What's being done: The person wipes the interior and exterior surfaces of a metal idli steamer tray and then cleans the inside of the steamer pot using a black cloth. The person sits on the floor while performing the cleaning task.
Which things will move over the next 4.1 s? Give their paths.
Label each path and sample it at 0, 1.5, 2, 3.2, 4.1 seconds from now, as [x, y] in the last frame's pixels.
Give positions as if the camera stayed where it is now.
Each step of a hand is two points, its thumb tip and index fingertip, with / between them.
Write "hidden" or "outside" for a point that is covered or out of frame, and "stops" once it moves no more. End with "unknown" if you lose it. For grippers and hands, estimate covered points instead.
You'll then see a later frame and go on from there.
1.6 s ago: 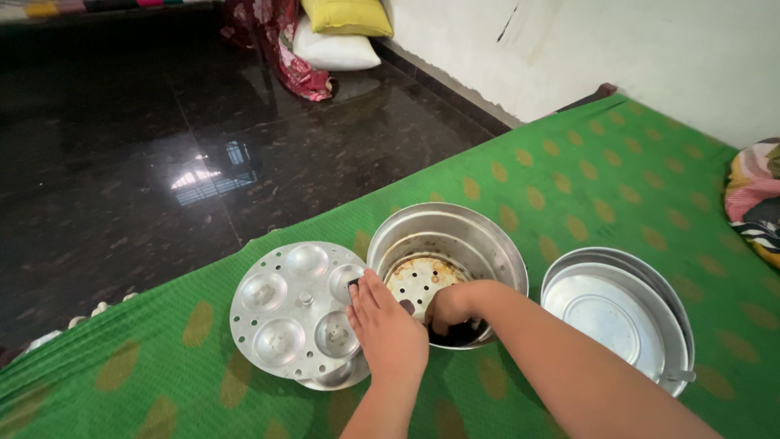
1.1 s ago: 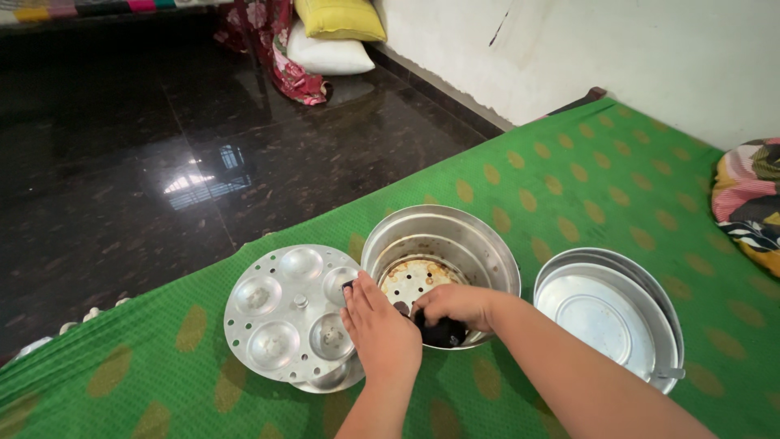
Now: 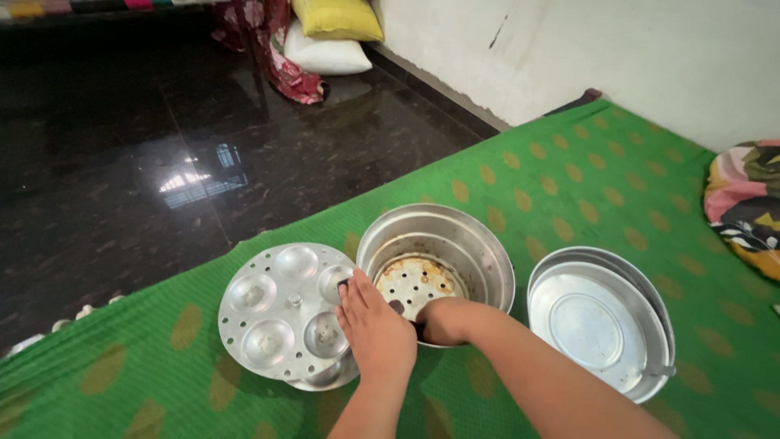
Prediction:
black cloth: [423, 332] [373, 248] [423, 236] [389, 298] [388, 282]
perforated metal steamer plate: [417, 287] [415, 307] [417, 302] [416, 295] [418, 294]
left hand: [388, 310]/[355, 271] [388, 308]/[355, 273] [389, 314]/[354, 272] [395, 294]/[354, 274] [384, 316]/[352, 275]
right hand: [425, 336]/[424, 332] [374, 272]/[375, 236] [437, 247]/[439, 216] [399, 326]/[390, 327] [391, 324]/[386, 303]

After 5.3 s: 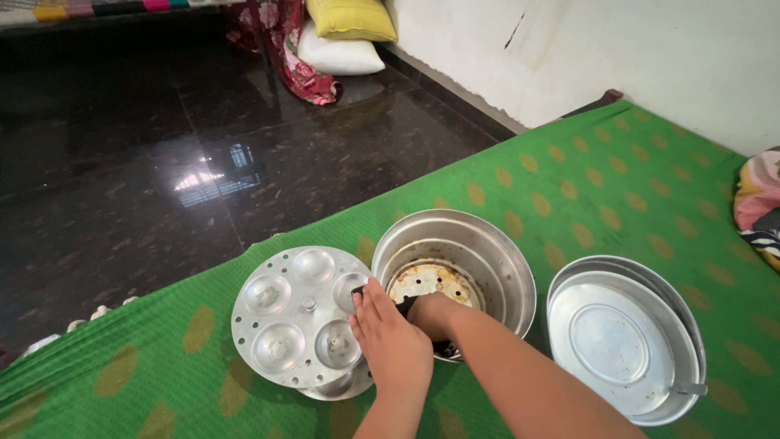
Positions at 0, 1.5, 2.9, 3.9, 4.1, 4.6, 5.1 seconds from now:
black cloth: [414, 312] [456, 335] [450, 343] [436, 290] [420, 286] [454, 330] [436, 292]
left hand: [400, 321]/[369, 280] [444, 339]/[438, 335] [441, 323]/[449, 314] [427, 338]/[422, 301] [422, 342]/[414, 313] [456, 354]/[444, 344] [434, 344]/[427, 303]
right hand: [413, 338]/[413, 333] [470, 316]/[462, 295] [479, 305]/[478, 297] [475, 310]/[475, 301] [475, 310]/[475, 299] [473, 308]/[475, 300] [470, 315]/[466, 309]

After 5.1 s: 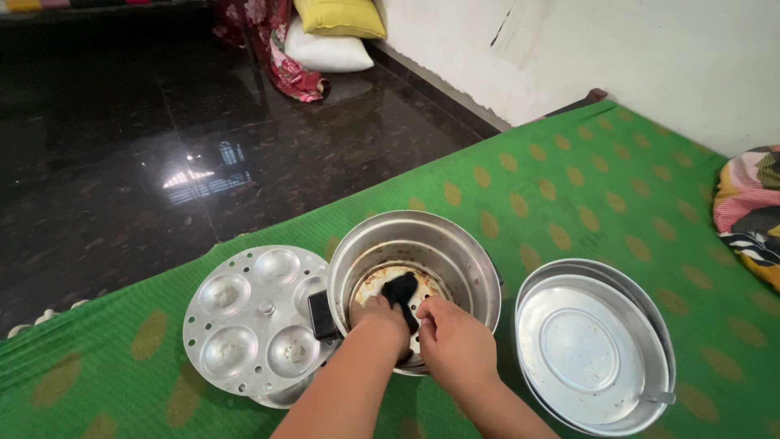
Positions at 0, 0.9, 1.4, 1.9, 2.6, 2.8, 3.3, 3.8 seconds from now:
black cloth: [401, 294] [396, 305] [399, 296] [413, 352] [402, 357] [417, 356] [407, 338] [403, 347]
left hand: [396, 348]/[392, 306] [408, 354]/[410, 319] [392, 350]/[395, 334] [397, 346]/[400, 342] [376, 294]/[380, 281] stops
right hand: [427, 320]/[423, 313] [407, 356]/[398, 319] [411, 324]/[410, 293] [416, 337]/[417, 322] [382, 355]/[377, 345] [390, 359]/[387, 348] [411, 346]/[415, 338] [396, 339]/[382, 312]

